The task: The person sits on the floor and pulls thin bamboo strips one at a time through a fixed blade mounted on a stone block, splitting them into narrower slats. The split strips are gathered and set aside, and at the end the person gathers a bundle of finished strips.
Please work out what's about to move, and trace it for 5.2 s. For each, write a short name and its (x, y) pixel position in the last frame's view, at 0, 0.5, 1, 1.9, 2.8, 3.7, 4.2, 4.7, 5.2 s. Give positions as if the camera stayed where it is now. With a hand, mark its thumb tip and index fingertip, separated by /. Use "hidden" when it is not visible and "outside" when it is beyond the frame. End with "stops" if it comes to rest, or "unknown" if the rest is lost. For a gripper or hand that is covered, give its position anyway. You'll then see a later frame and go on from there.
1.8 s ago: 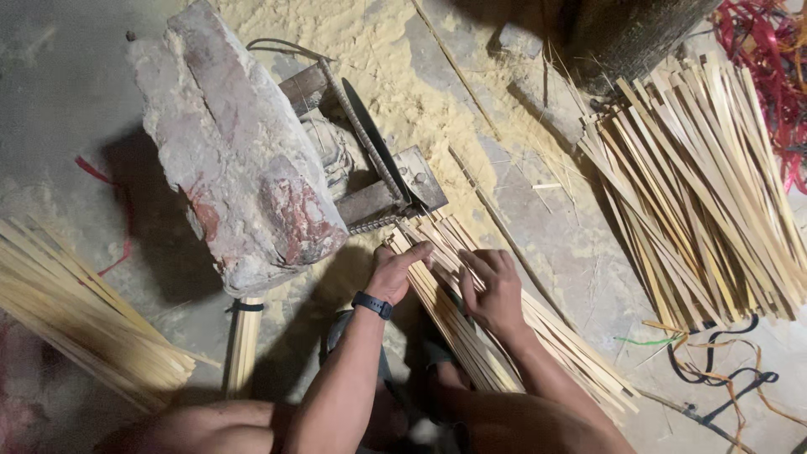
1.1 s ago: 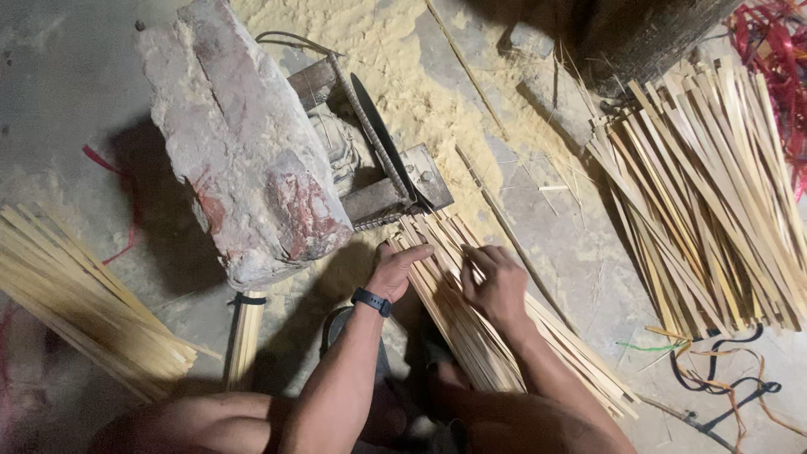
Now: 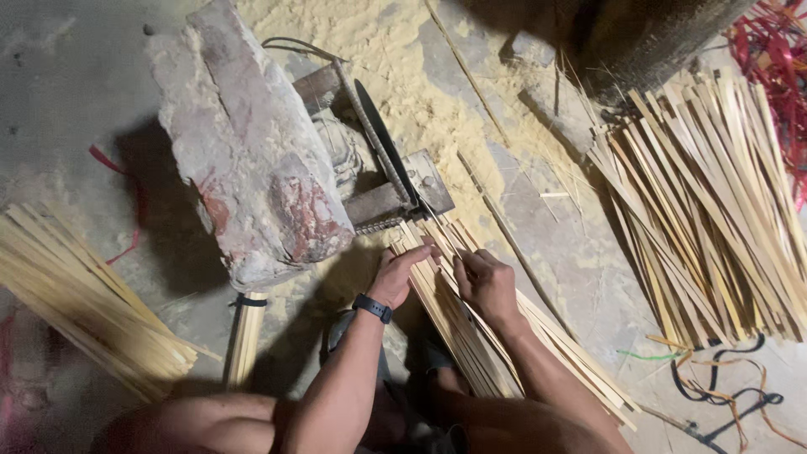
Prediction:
thin bamboo strip: hidden (462, 263) (492, 303) hidden hidden hidden hidden hidden hidden
left hand: (425, 250)/(434, 244) (417, 261)/(420, 254) (432, 256)/(428, 246) (432, 252)/(429, 244) (431, 253)/(431, 245) (428, 244)/(392, 247) (434, 247)/(413, 247) (421, 254)/(418, 245) (430, 253)/(427, 244)
right hand: (461, 261)/(459, 254) (453, 251)/(453, 248) (478, 271)/(488, 255) (460, 280)/(463, 262) (461, 283)/(456, 275) (458, 269)/(453, 263) (461, 278)/(461, 259) (438, 245)/(438, 237) (456, 282)/(456, 268)

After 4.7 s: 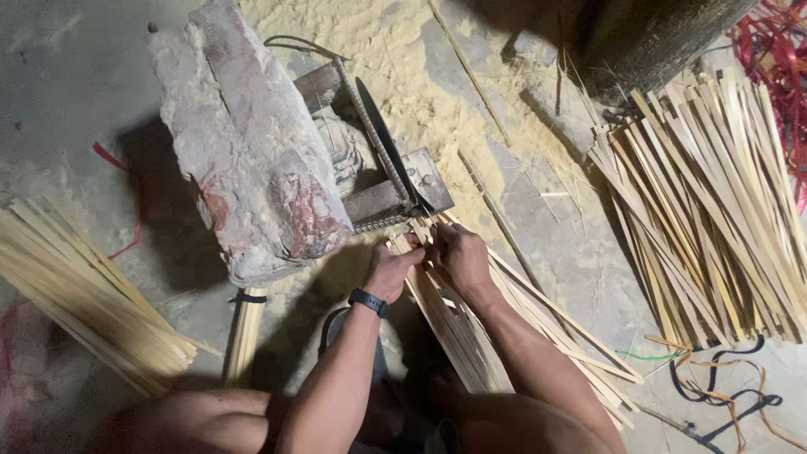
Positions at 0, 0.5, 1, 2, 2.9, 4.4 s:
right hand: (438, 243)/(438, 236) (455, 280)/(455, 267) (451, 247)/(447, 242) (446, 252)/(445, 251) (449, 287)/(450, 280) (454, 267)/(459, 248)

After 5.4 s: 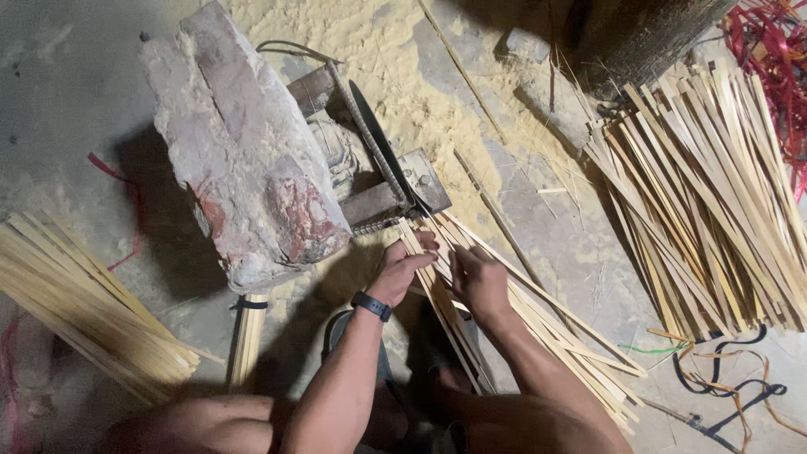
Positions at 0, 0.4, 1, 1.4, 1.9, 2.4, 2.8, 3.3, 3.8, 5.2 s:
bundle of bamboo strips: (454, 320) (456, 320) (457, 319) (460, 321) (453, 324) (449, 323) (448, 320) (450, 320) (462, 322) (482, 319)
left hand: (434, 256)/(435, 240) (432, 254)/(416, 239) (422, 250)/(416, 243) (426, 244)/(435, 243) (436, 249)/(437, 241) (426, 245)/(425, 241) (428, 253)/(433, 238) (436, 242)/(436, 240) (426, 254)/(429, 249) (485, 313)/(501, 302)
right hand: (452, 255)/(452, 258) (461, 269)/(462, 253) (444, 247)/(441, 235) (452, 252)/(448, 247) (461, 277)/(459, 266) (438, 258)/(446, 240) (448, 253)/(446, 246) (462, 278)/(460, 262) (454, 258)/(453, 247) (510, 367)/(497, 363)

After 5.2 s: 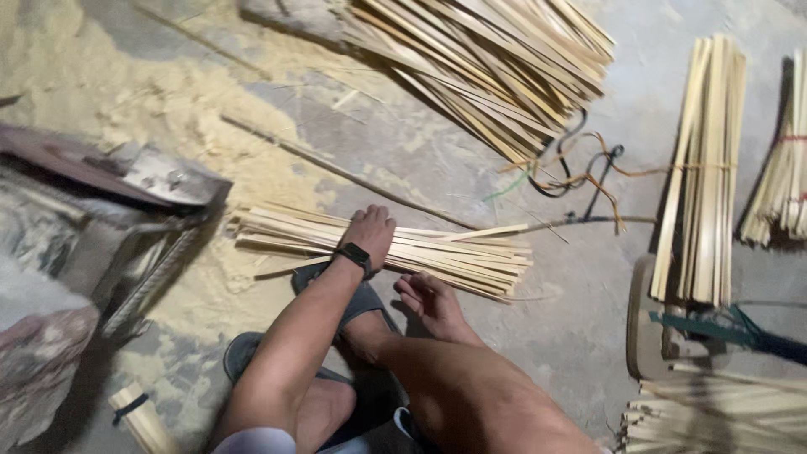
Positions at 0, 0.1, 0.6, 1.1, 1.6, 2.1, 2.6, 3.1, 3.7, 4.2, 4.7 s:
bundle of bamboo strips: (381, 250) (381, 249) (376, 252) (384, 248) (381, 193) (315, 161) (196, 150) (317, 236) (299, 262) (332, 258) (344, 266)
left hand: (379, 243)/(387, 224) (376, 246)/(385, 229) (369, 254)/(378, 235) (371, 260)/(382, 233) (368, 211)/(377, 165) (355, 165)/(319, 124) (296, 161)/(247, 126) (239, 195)/(217, 171) (247, 241)/(244, 206) (289, 230)/(281, 212) (286, 226)/(287, 218)
right hand: (424, 273)/(413, 276) (420, 270)/(410, 272) (412, 262)/(405, 255) (415, 248)/(398, 242) (400, 188)/(394, 195) (283, 204)/(320, 102) (311, 278)/(334, 147) (414, 273)/(410, 252) (388, 319)/(358, 302) (344, 289)/(334, 251) (331, 244)/(330, 243)

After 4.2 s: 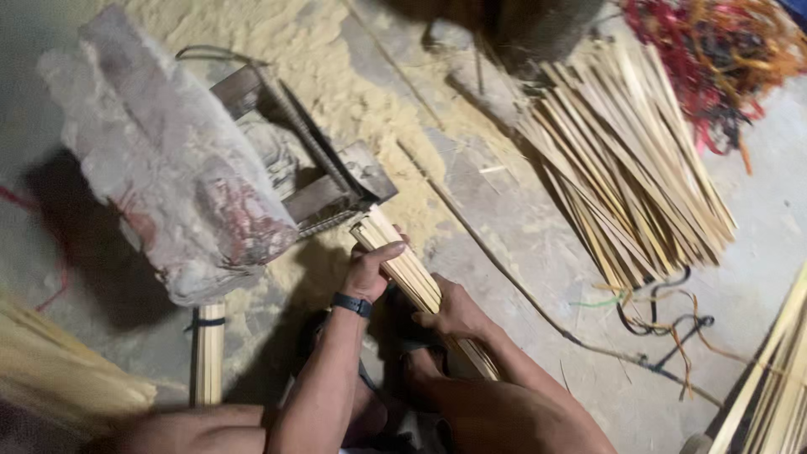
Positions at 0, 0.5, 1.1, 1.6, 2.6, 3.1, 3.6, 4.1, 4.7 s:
bundle of bamboo strips: (419, 288) (424, 299) (421, 305) (419, 303) (423, 303) stops
left hand: (399, 247)/(396, 230) (396, 243)/(396, 236) (390, 247)/(401, 243) (384, 242)/(391, 239) (392, 241)/(397, 236) (391, 244)/(392, 238) (391, 242)/(400, 235) (386, 244)/(384, 242) (390, 243)/(393, 235)
right hand: (417, 319)/(420, 282) (427, 275)/(424, 274) (435, 261)/(432, 254) (398, 240)/(391, 222) (417, 262)/(417, 245) (392, 231)/(393, 215) (421, 265)/(419, 261) (398, 238)/(398, 221) (429, 259)/(428, 253)

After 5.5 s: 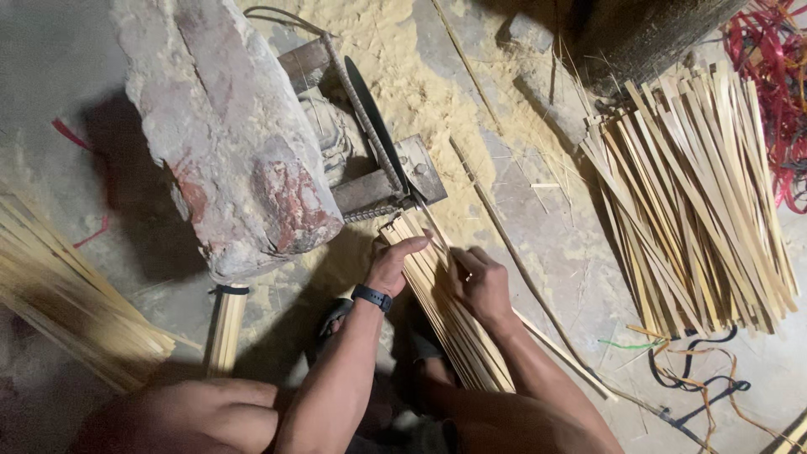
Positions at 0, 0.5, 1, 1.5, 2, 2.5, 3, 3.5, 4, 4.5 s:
right hand: (455, 269)/(450, 247) (460, 271)/(462, 254) (432, 234)/(431, 224) (433, 232)/(434, 227) (458, 262)/(458, 259) (450, 247)/(449, 238) (469, 265)/(476, 247) (439, 239)/(434, 234) (450, 268)/(445, 266) (431, 226)/(428, 213)

